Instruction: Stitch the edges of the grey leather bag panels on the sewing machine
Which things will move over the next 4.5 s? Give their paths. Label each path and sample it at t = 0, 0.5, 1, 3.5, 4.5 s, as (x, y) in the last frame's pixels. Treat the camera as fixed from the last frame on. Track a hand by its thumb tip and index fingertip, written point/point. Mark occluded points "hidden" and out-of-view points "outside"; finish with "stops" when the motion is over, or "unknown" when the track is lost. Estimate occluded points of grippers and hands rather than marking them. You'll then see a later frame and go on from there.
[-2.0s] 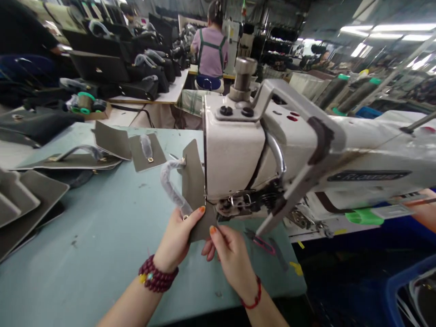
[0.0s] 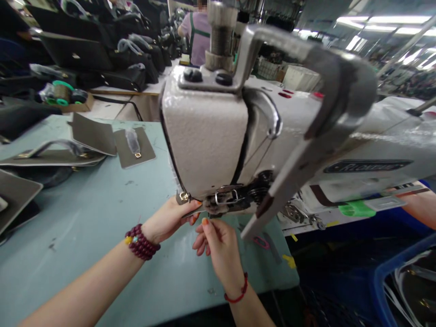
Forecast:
grey leather panel with plastic-wrapped handle: (186, 198) (182, 194) (166, 187) (170, 224) (140, 235)
pink thread snips: (259, 241) (259, 241) (259, 241) (251, 234) (254, 239)
left hand: (203, 204)/(197, 213) (204, 204)/(197, 209) (202, 208)/(202, 223) (172, 138)/(176, 129) (192, 232)/(198, 206)
right hand: (205, 217)/(197, 234) (200, 227)/(192, 245) (202, 231)/(195, 252) (254, 239)/(251, 239) (210, 227)/(202, 242)

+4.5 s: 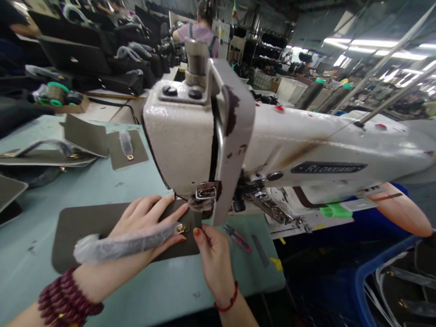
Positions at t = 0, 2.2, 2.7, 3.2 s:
grey leather panel with plastic-wrapped handle: (126, 232) (135, 224) (139, 215) (169, 208)
right hand: (197, 227)/(189, 242) (196, 226)/(184, 236) (198, 214)/(187, 223) (197, 208)/(193, 233)

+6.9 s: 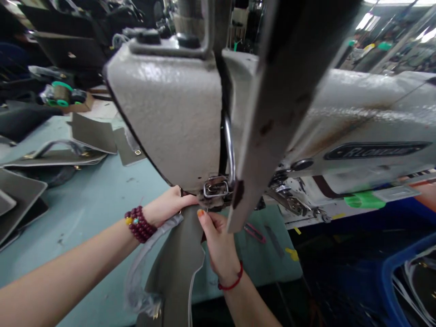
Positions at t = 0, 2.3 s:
grey leather panel with plastic-wrapped handle: (176, 268) (198, 266)
left hand: (203, 195)/(204, 193) (201, 222)/(199, 208)
right hand: (201, 211)/(202, 232) (210, 239)/(204, 251)

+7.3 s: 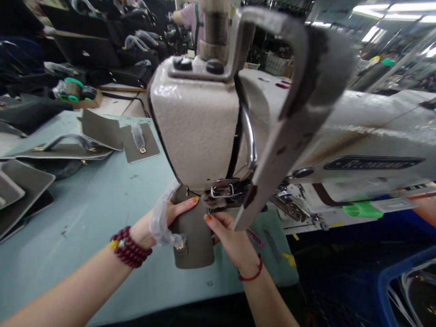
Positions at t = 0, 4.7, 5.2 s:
grey leather panel with plastic-wrapped handle: (192, 229) (195, 221) (181, 221)
right hand: (204, 216)/(203, 229) (209, 214)/(206, 225) (208, 224)/(205, 240)

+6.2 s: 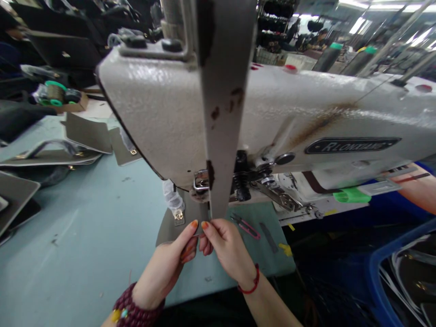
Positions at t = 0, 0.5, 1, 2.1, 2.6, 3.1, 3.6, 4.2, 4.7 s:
grey leather panel with plastic-wrapped handle: (179, 221) (179, 220) (178, 212) (173, 197) (171, 195) (165, 211) (165, 217) (163, 209) (139, 228)
left hand: (194, 221)/(187, 249) (197, 225)/(199, 245) (199, 215)/(200, 232) (194, 199)/(179, 217) (195, 197)/(183, 220) (211, 214)/(205, 210) (157, 252)/(157, 237) (180, 222)/(186, 191) (185, 223)/(191, 201)
right hand: (201, 221)/(202, 245) (202, 225)/(204, 241) (202, 213)/(202, 231) (199, 215)/(193, 230) (200, 225)/(196, 240) (211, 228)/(214, 250) (212, 211)/(205, 224) (192, 208)/(199, 229) (203, 210)/(201, 225)

